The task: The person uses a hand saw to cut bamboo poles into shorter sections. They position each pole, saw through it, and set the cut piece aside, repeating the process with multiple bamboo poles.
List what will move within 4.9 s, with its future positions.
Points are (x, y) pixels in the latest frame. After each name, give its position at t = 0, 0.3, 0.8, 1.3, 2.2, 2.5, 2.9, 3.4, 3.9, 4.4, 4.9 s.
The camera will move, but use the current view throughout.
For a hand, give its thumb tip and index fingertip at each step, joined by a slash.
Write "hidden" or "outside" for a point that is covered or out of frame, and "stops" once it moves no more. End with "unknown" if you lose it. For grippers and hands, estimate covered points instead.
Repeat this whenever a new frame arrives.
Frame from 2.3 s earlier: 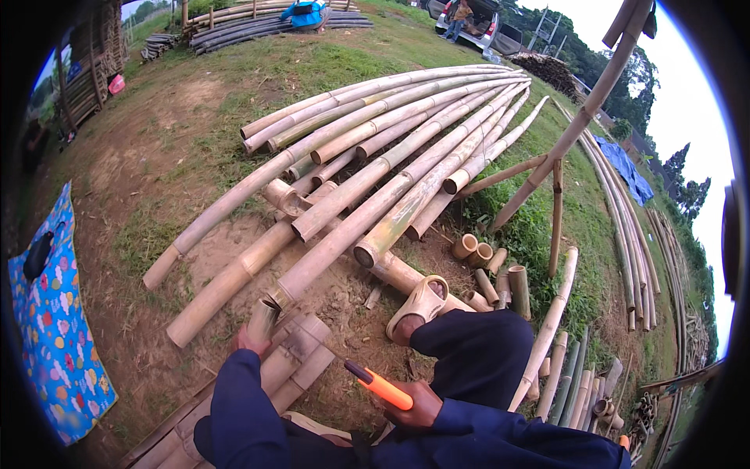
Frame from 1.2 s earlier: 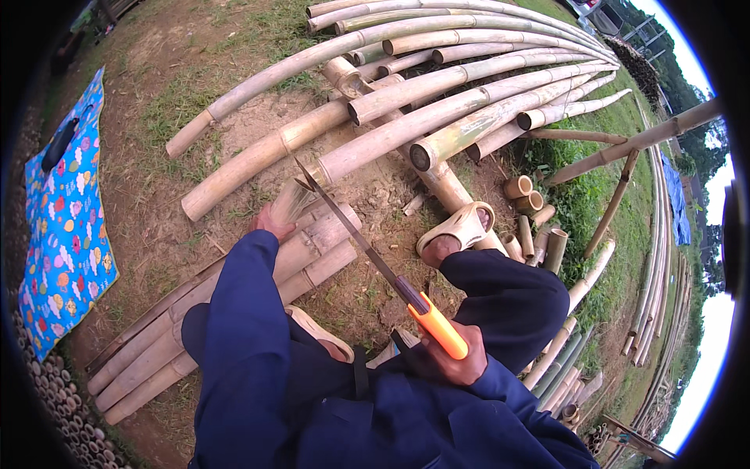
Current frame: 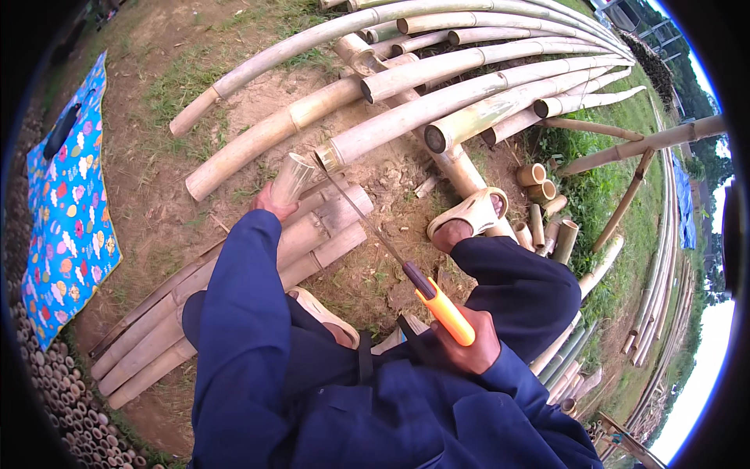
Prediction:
hand saw with orange handle: (398, 260) (405, 263) (382, 239) (418, 248) (647, 336) (635, 358) (634, 349) (638, 301) (581, 150) (597, 172) (604, 167)
short bamboo section: (288, 183) (280, 178) (272, 193) (204, 175) (594, 215) (569, 312) (581, 333) (593, 304) hidden hidden hidden
long thick bamboo pole: (457, 96) (457, 96) (457, 96) (457, 96) (457, 96) (457, 96) (457, 96) (457, 96) (497, 84) (506, 78) (489, 78)
left hand: (297, 203)/(279, 186) (290, 199)/(273, 183) (274, 213)/(256, 194) (214, 197)/(191, 180) (543, 214)/(549, 163) (530, 317)/(525, 279) (574, 336)/(563, 287) (486, 299)/(516, 261) (374, 156)/(365, 111) (365, 149)/(352, 122) (317, 175)/(311, 153)
right hand: (436, 328)/(439, 319) (445, 333)/(448, 324) (416, 306)/(418, 297) (451, 328)/(451, 306) (607, 377)/(600, 384) (603, 386)/(599, 392) (599, 383)/(595, 387) (612, 348)/(610, 346) (572, 211)/(566, 219) (574, 219)/(574, 223) (575, 209)/(574, 213)

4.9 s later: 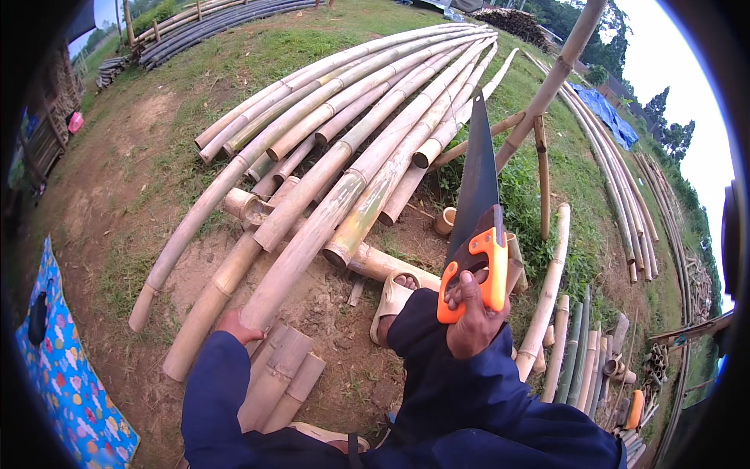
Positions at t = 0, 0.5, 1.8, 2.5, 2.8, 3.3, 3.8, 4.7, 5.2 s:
hand saw with orange handle: (478, 213) (474, 228) (446, 224) (437, 211) (429, 220) (431, 219) (411, 204) (400, 203) (429, 211)
long thick bamboo pole: (357, 176) (303, 254) (300, 258) (222, 376) (223, 356) (236, 324) (228, 346) stops
thin split bamboo strip: outside outside outside outside outside outside (171, 447) (163, 394) (155, 393)
left hand: (261, 333)/(250, 314) (193, 442)/(184, 424) (308, 278)/(288, 262) (207, 454)/(190, 428) outside (197, 360)/(195, 362) (218, 400)/(214, 401) (182, 378)/(172, 373) (175, 374)/(164, 367)
right hand: (466, 274)/(469, 277) (481, 266)/(484, 271) (488, 272)/(485, 291) (470, 243)/(470, 256) (461, 246)/(462, 261) (466, 257)/(467, 272) (451, 253)/(455, 270) (426, 237)/(428, 246) (455, 242)/(452, 248)

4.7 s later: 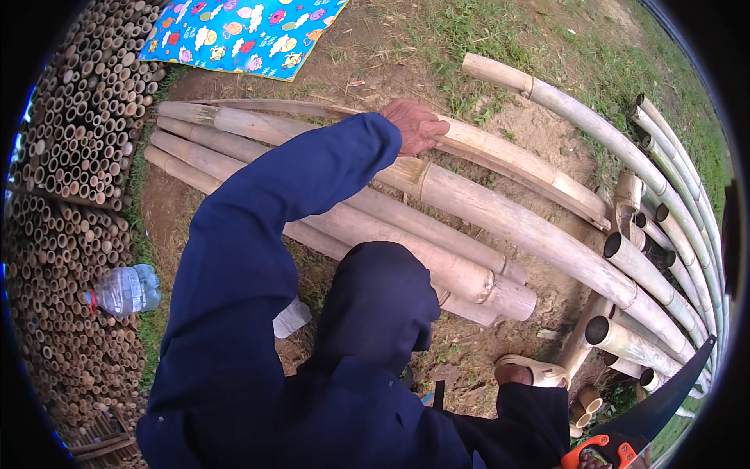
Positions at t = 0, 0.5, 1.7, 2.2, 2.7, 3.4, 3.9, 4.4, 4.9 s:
hand saw with orange handle: (642, 420) (629, 442) (624, 451) (622, 451) (623, 452) (619, 455) (617, 456) (557, 358) (553, 326)
thin split bamboo strip: (404, 121) (407, 113) (384, 152) (381, 132) (381, 140) (385, 145) (407, 152) (425, 159) (426, 155)
left hand: (442, 150)/(440, 131) (445, 139)/(448, 121) (466, 194)/(446, 150) (446, 164)/(428, 125) (449, 180)/(435, 140) (448, 181)/(438, 151) (452, 180)/(441, 151) (443, 177)/(433, 151) (444, 176)/(446, 145)
right hand: (614, 444)/(606, 443) (602, 464)/(598, 460) outside outside outside outside outside (508, 405)/(519, 397) (506, 378)/(520, 371)

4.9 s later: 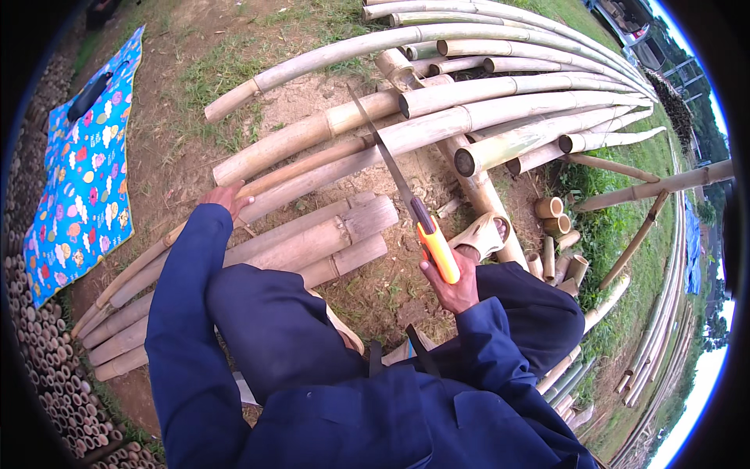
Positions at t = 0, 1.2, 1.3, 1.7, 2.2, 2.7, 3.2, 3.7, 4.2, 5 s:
hand saw with orange handle: (408, 197) (392, 163) (408, 207) (395, 175) (392, 160) (391, 161) (412, 209) (405, 193) (402, 181) (427, 238)
thin split bamboo strip: (225, 199) (240, 197) (240, 200) (242, 197) (237, 198) hidden hidden hidden hidden hidden
left hand: (253, 199)/(240, 179) (358, 174)/(339, 152) (358, 175)/(339, 155) (361, 174)/(341, 156) (364, 168)/(342, 149) (357, 176)/(337, 150) (354, 177)/(337, 153) (357, 177)/(340, 151) (358, 177)/(341, 150) (352, 177)/(334, 150)
right hand: (422, 264)/(427, 250) (403, 225)/(411, 228) (427, 277)/(428, 272) (409, 233)/(416, 239) (407, 216)/(410, 218) (405, 214)/(408, 208) (430, 272)/(431, 263) (424, 258)/(426, 256) (422, 245)/(425, 246) (451, 303)/(449, 290)

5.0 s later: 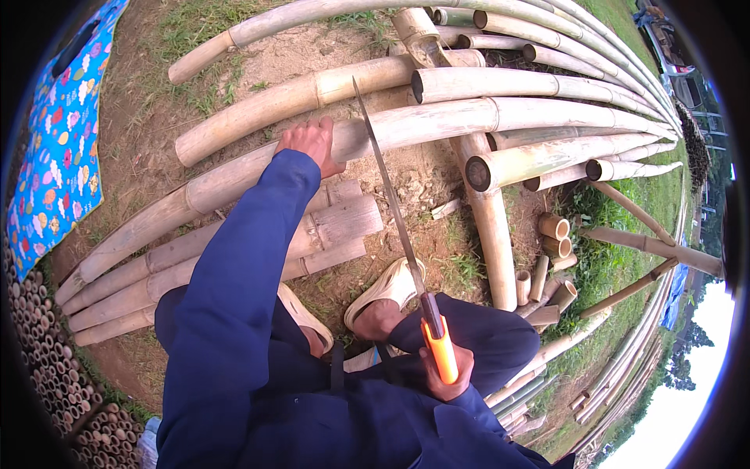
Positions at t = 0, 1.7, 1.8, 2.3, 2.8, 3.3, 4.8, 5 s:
hand saw with orange handle: (412, 264) (412, 273) (411, 268) (410, 252) (397, 201) (394, 180) (397, 222) (405, 234)
right hand: (423, 345)/(425, 331) (417, 334)/(419, 316) (421, 337)/(422, 315) (418, 328)/(419, 313) (408, 281)/(412, 276) (401, 276)/(407, 275) (406, 306)/(410, 297) (415, 305)/(420, 291)

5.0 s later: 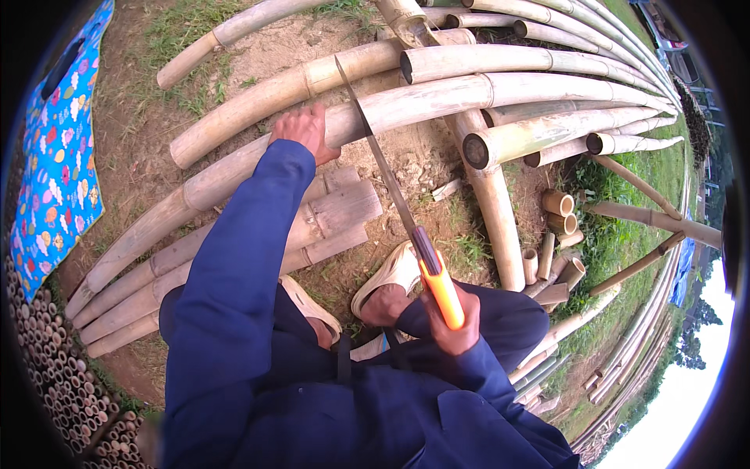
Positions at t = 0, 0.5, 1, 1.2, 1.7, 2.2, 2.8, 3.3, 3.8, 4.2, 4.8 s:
hand saw with orange handle: (405, 217) (393, 183) (386, 156) (416, 242) (435, 247) (422, 259) (385, 161) (373, 134) (373, 130) (384, 165) (408, 228)
right hand: (420, 289)/(424, 274) (408, 264)/(411, 257) (397, 246)/(401, 238) (429, 315)/(432, 297) (448, 310)/(455, 284) (433, 323)/(435, 301) (399, 243)/(402, 237) (392, 231)/(398, 228) (388, 217)/(394, 217) (399, 243)/(402, 239) (417, 293)/(420, 283)

